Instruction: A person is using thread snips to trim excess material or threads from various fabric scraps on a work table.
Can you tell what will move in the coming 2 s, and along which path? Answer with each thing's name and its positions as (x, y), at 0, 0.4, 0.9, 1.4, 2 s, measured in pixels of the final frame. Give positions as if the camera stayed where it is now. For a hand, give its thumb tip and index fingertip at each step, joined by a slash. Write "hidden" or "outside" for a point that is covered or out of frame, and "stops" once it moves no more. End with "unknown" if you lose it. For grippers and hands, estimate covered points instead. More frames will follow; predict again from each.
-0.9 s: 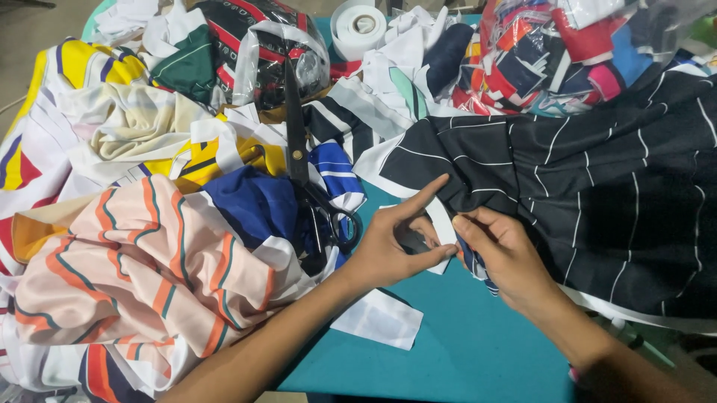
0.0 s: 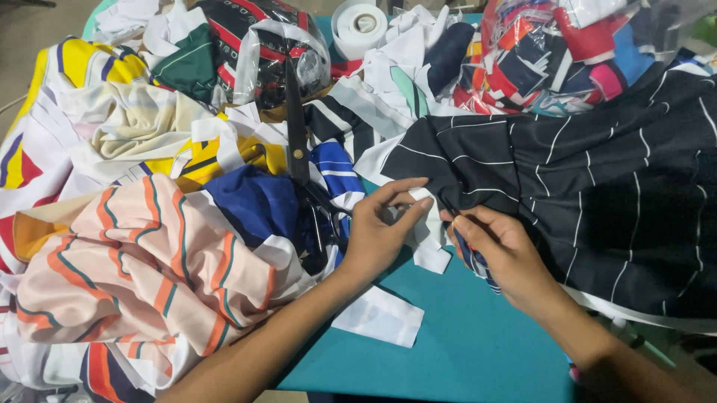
left hand: (431, 202)/(427, 177) (431, 210)/(423, 168) (436, 219)/(425, 168) (440, 227)/(426, 169) (441, 221)/(426, 163)
right hand: (456, 211)/(445, 227) (459, 217)/(446, 228) (455, 220)/(445, 251) (465, 212)/(455, 254) (458, 209)/(445, 244)

